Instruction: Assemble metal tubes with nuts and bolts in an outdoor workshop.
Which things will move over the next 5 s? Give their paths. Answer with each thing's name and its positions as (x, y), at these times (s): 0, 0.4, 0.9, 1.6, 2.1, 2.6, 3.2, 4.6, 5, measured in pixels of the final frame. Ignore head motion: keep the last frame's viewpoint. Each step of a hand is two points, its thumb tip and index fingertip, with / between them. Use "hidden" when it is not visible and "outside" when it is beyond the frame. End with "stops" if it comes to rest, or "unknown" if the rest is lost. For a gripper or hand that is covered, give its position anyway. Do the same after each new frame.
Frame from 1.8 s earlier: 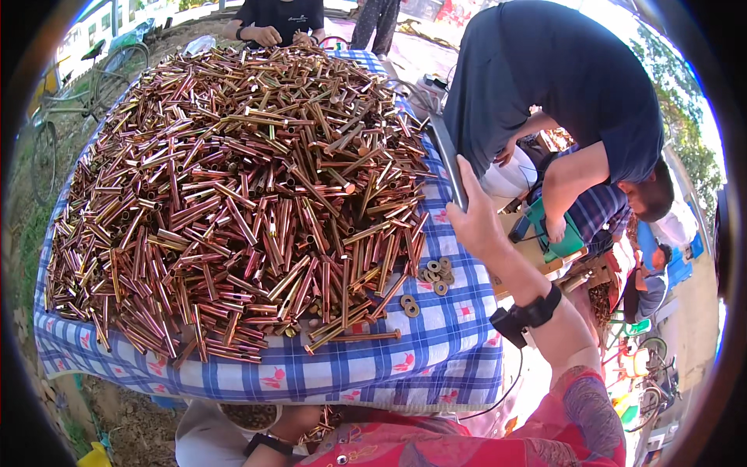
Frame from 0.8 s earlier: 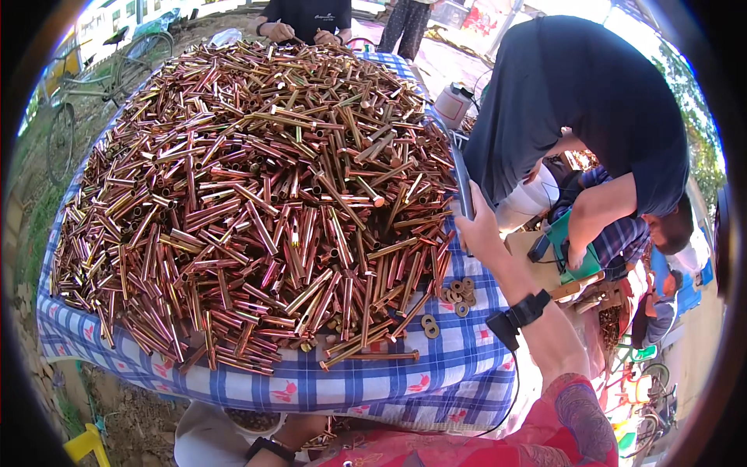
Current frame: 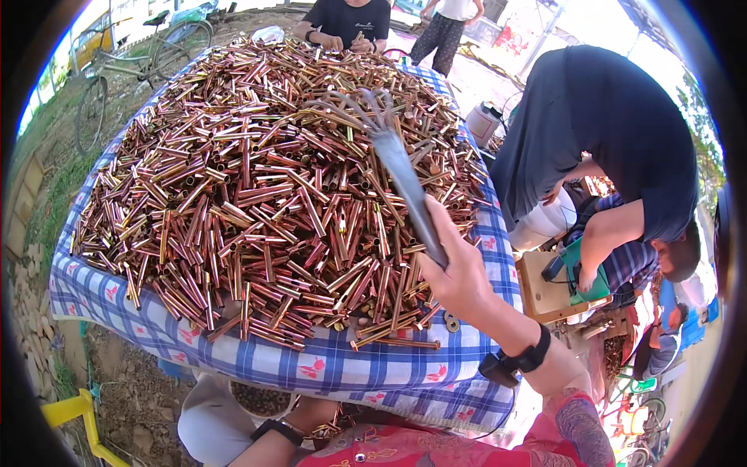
metal hand rake: (399, 169) (261, 105) (376, 86) (373, 95) (374, 104) (412, 104) (395, 106) (404, 165) (412, 160)
right hand: (426, 255)/(433, 195) (291, 160)/(294, 114) (393, 109)/(391, 103) (397, 120)/(397, 117) (414, 141)/(407, 128) (439, 152)/(438, 110) (410, 127)/(409, 124) (436, 229)/(429, 173) (451, 225)/(446, 161)

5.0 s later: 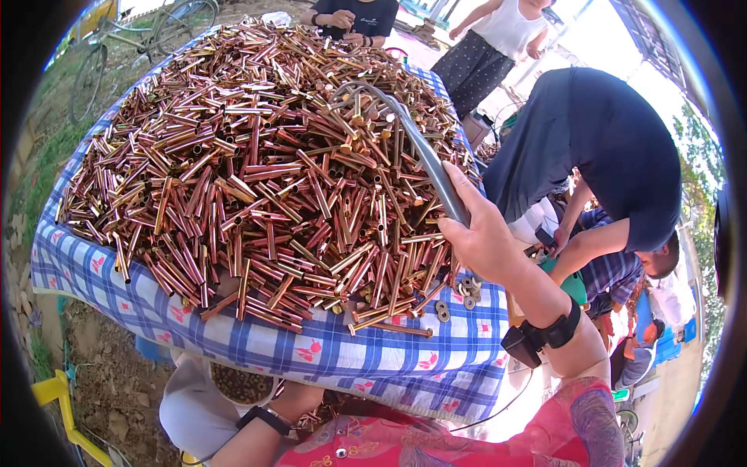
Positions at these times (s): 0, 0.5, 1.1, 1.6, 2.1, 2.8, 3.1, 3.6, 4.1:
metal hand rake: (425, 154) (458, 117) (440, 132) (360, 115) (244, 108) (249, 148) stops
bolt with fitted sleeve: hidden hidden hidden hidden hidden hidden (332, 407) (376, 392) (394, 391)
left hand: (330, 373)/(333, 356) (331, 374)/(335, 361) (332, 379)/(336, 364) (331, 374)/(332, 358) (336, 376)/(337, 362) (310, 406)/(307, 402) (331, 415)/(329, 410) (379, 393)/(389, 382) (394, 386)/(406, 380)
right hand: (451, 218)/(452, 159) (459, 142)/(459, 121) (451, 171)/(444, 141) (383, 179)/(391, 133) (260, 147)/(266, 111) (443, 285)/(437, 277) (434, 317)/(436, 311) (409, 323)/(417, 319) (458, 301)/(464, 292)

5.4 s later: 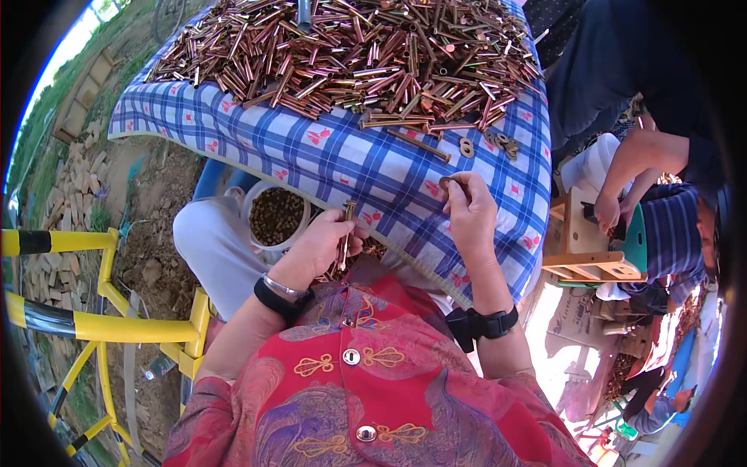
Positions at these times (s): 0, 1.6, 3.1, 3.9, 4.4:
long copper-colored bolt: (418, 144) (406, 169) (419, 184) (415, 189) (413, 189)
flat metal washer: (446, 183) hidden (433, 164) (405, 202) (404, 200)
copper-colored sleeve tube: hidden (452, 114) (453, 162) (457, 154) (447, 158)
left hand: (352, 220)/(359, 220) (400, 178)/(408, 185) (409, 199)/(417, 205) (401, 207)/(407, 213) (399, 206)/(405, 211)
right hand: (452, 184)/(448, 181) (459, 127)/(458, 116) (443, 166)/(447, 167) (460, 145)/(454, 142) (449, 151)/(442, 148)

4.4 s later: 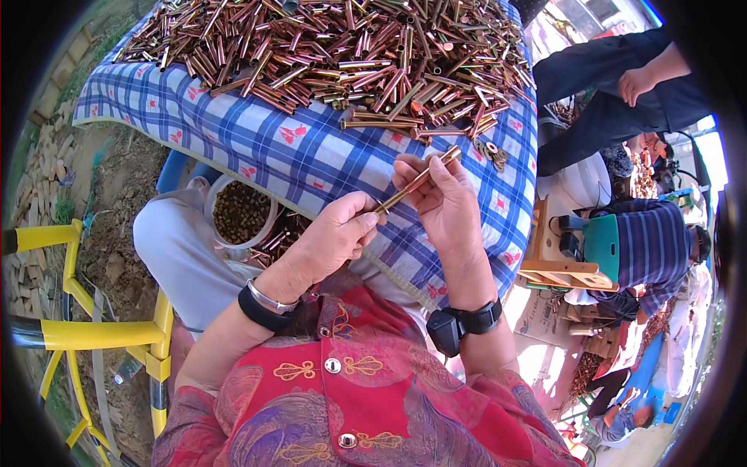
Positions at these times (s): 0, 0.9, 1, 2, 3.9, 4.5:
long copper-colored bolt: (394, 200) (310, 180) (310, 181) (321, 188) (342, 204) (332, 199)
copper-colored sleeve tube: (434, 168) (311, 174) (312, 175) (322, 184) (344, 202) (335, 196)
left hand: (377, 217)/(383, 222) (314, 187)/(326, 196) (313, 188)/(325, 197) (319, 199)/(331, 208) (342, 215)/(345, 225) (341, 210)/(340, 217)
right hand: (437, 160)/(429, 156) (365, 86)/(360, 72) (365, 86)/(360, 70) (392, 127)/(394, 119) (384, 107)/(379, 93) (390, 125)/(382, 98)

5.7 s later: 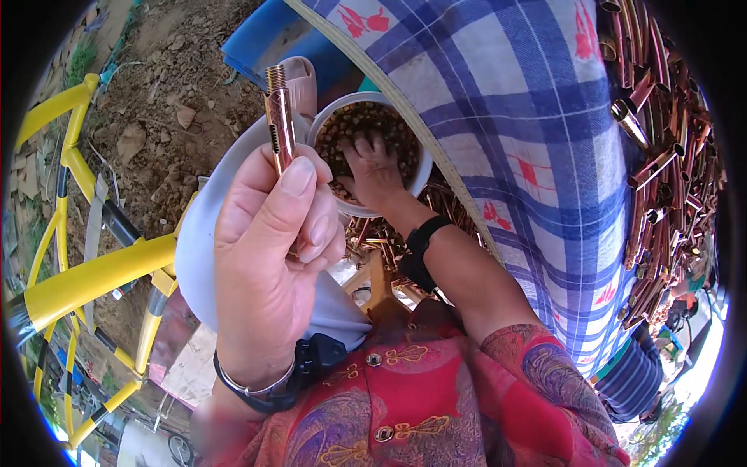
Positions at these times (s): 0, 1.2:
left hand: (294, 161)/(323, 166) (296, 144)/(324, 142)
right hand: (343, 177)/(344, 141) (365, 151)/(369, 150)

